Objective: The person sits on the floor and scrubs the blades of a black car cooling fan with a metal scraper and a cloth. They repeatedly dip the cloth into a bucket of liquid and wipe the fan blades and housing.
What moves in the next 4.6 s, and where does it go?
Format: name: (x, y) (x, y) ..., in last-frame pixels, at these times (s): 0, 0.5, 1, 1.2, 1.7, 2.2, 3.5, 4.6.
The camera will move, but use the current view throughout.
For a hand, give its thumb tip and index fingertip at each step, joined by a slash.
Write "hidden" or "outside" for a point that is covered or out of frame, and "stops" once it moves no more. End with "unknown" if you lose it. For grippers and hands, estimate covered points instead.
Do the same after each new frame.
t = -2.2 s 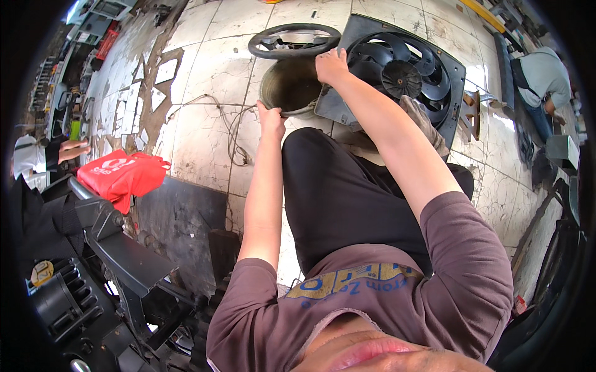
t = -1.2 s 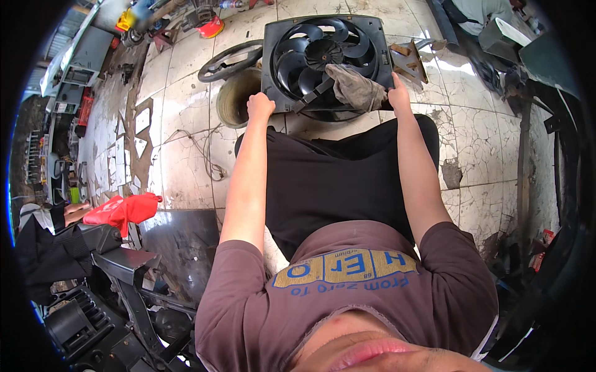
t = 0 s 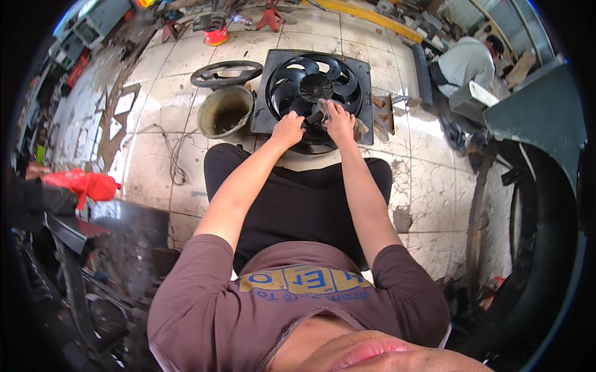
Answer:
dirty gray-brown cloth: (355, 126) (345, 124) (346, 130) (344, 130) (344, 131) (356, 130) (336, 135) (334, 138)
flat black metal bar: (312, 119) (296, 135) (300, 135) (299, 136) (302, 135) (311, 127) stops
left hand: (304, 131)/(301, 116) (294, 135)/(296, 138) (296, 138)/(296, 142) (296, 139)/(295, 143) (296, 139)/(298, 131) (302, 139)/(303, 132) (287, 132)/(288, 121) (282, 135)/(286, 123)
right hand: (327, 121)/(329, 101) (320, 130)/(314, 114) (313, 132)/(309, 124) (304, 138)/(300, 130) (308, 137)/(305, 131) (327, 119)/(325, 114) (342, 115)/(339, 111) (328, 126)/(329, 119)

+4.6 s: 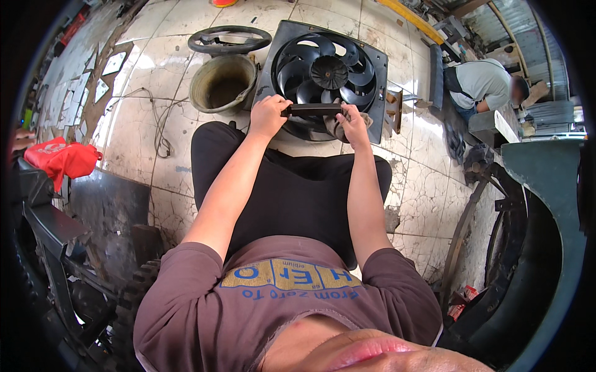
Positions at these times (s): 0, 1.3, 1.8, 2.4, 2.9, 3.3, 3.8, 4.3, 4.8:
dirty gray-brown cloth: (341, 127) (335, 119) (363, 121) (362, 122) (356, 119) (357, 120) (343, 121) (352, 116) (345, 126)
left hand: (285, 115)/(292, 103) (298, 119)/(296, 106) (299, 122)/(299, 108) (300, 121)/(302, 107) (299, 121)/(301, 106) (300, 119)/(302, 102) (295, 115)/(302, 98) (297, 113)/(300, 97) (291, 116)/(301, 102)
right hand: (337, 114)/(339, 106) (343, 107)/(348, 102) (330, 109)/(330, 100) (325, 106)/(326, 99) (317, 109)/(316, 105) (319, 106)/(319, 100) (351, 103)/(346, 102) (364, 101)/(360, 101) (346, 111)/(344, 107)

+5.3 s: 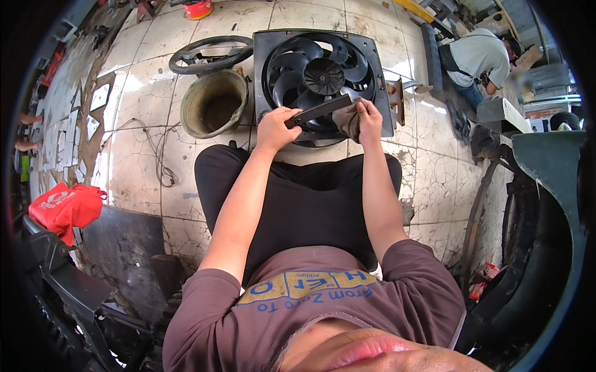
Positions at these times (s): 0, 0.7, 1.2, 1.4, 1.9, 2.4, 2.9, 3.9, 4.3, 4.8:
dirty gray-brown cloth: (347, 121) (337, 127) (363, 121) (340, 122) (345, 114) (348, 120) (340, 116) (342, 123) (348, 126) (348, 124)
flat black metal bar: (318, 112) (318, 120) (312, 119) (312, 123) (312, 110) (315, 118) (305, 117) (289, 120) stops
left hand: (294, 126)/(298, 111) (303, 131)/(315, 129) (303, 123)/(310, 126) (306, 127)/(311, 130) (304, 123)/(312, 112) (301, 142)/(306, 116) (296, 141)/(294, 121) (278, 121)/(288, 128) (281, 119)/(284, 136) (284, 120)/(290, 133)
right hand: (358, 102)/(355, 99) (345, 106)/(340, 100) (324, 114)/(321, 107) (345, 99)/(346, 93) (362, 101)/(360, 94) (342, 109)/(344, 98) (354, 106)/(355, 99) (302, 141)/(296, 132) (310, 122)/(309, 107) (314, 127)/(308, 114)

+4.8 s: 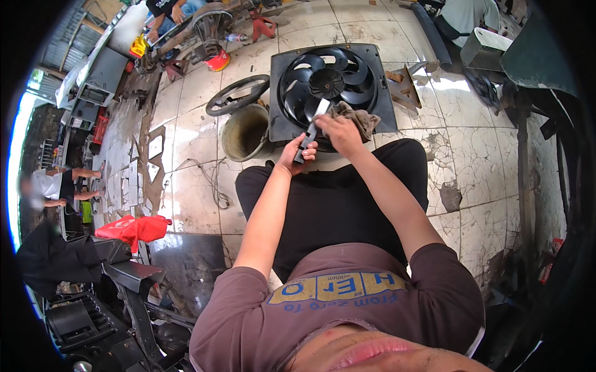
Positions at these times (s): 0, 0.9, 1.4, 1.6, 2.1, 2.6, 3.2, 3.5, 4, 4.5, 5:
dirty gray-brown cloth: (359, 120) (361, 123) (363, 121) (366, 121) (362, 121) (362, 121) (363, 120) (371, 121) (376, 120) stops
flat black metal bar: (312, 130) (313, 130) (314, 133) (317, 133) (314, 133) (313, 132) (317, 135) (321, 136) (323, 135) (324, 136) (329, 133)
left hand: (306, 131)/(313, 141) (304, 133)/(310, 141) (306, 134)/(317, 140) (309, 135)/(322, 139) (307, 135)/(317, 143) (306, 134)/(312, 143) (311, 136)/(314, 148) (315, 138)/(326, 146) (317, 137)/(333, 137) (320, 136)/(334, 138) (328, 142)/(332, 134)
right hand: (331, 130)/(322, 120) (327, 140)/(316, 133) (332, 133)/(321, 127) (335, 128)/(326, 119) (331, 135)/(322, 128) (331, 140)/(320, 135) (332, 139)/(321, 134) (341, 125)/(332, 118) (345, 118)/(336, 110) stops

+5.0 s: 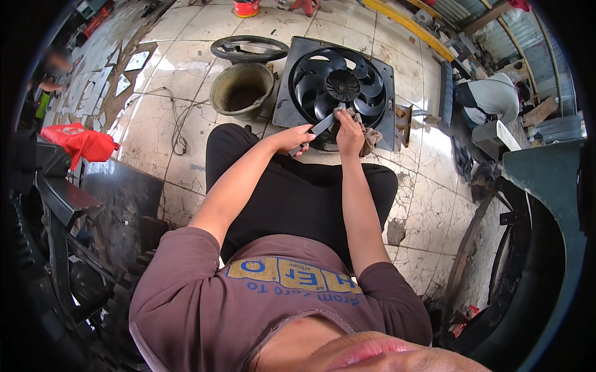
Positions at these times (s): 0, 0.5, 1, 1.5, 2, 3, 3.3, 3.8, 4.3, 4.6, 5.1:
dirty gray-brown cloth: (369, 137) (348, 134) (347, 133) (351, 130) (346, 134) (344, 130) (362, 135) stops
flat black metal bar: (319, 128) (327, 122) (328, 121) (325, 116) stops
left hand: (315, 136)/(319, 130) (308, 139)/(317, 120) (307, 134)/(314, 115) (301, 127)/(304, 114) (302, 125)/(306, 109) (313, 130)/(308, 123) (311, 129)/(309, 118) (313, 131)/(309, 121) (310, 132)/(309, 121) (310, 131)/(307, 119) (311, 127)/(309, 114)
right hand: (343, 120)/(338, 112) (351, 122)/(354, 112) (352, 119)/(356, 113) (368, 117)/(372, 114) (359, 117)/(361, 113) (347, 121)/(347, 115) (326, 123)/(322, 116) (339, 119)/(334, 111) (350, 117)/(349, 111) (338, 118)/(338, 113) (341, 118)/(343, 110)

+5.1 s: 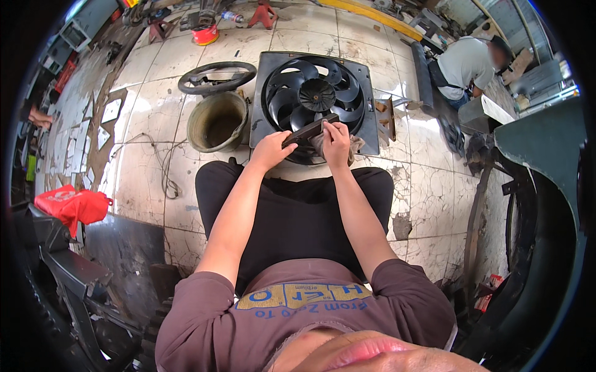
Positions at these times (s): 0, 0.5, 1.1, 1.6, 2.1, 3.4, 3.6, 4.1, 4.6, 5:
dirty gray-brown cloth: (350, 145) (349, 147) (350, 147) (351, 148) (346, 149) (345, 148) (350, 148) (350, 148) (345, 150) (333, 147)
right hand: (324, 130)/(324, 122) (316, 135)/(314, 127) (318, 134)/(315, 127) (318, 136)/(314, 128) (311, 140)/(306, 134) (310, 141)/(306, 135) (317, 135)/(314, 128) (318, 137)/(315, 129) (307, 139)/(304, 134) (353, 111)/(352, 108)

